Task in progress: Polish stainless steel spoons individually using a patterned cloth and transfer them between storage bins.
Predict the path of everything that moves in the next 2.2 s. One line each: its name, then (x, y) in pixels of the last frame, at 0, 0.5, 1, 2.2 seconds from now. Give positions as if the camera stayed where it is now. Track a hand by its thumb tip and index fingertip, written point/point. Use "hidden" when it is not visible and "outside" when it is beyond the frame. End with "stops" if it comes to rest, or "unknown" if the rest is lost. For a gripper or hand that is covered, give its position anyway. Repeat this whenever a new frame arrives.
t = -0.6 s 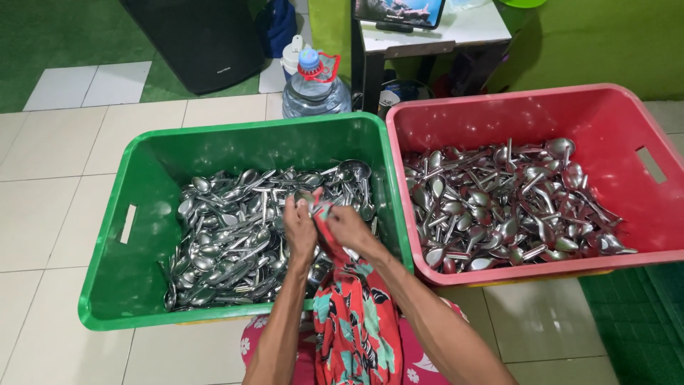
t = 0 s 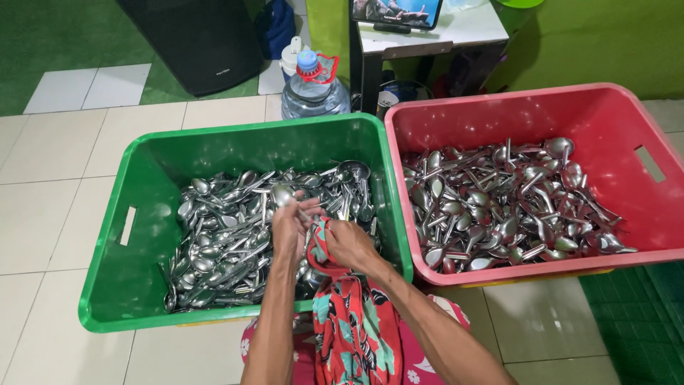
stainless steel spoon: (293, 204) (321, 211) (324, 212) hidden
left hand: (292, 199)/(301, 193) (320, 216)/(336, 231) (312, 220)/(314, 206) (316, 215)/(323, 223)
right hand: (326, 236)/(333, 248) (334, 214)/(326, 209) (349, 218)/(348, 218) (350, 171)/(344, 183)

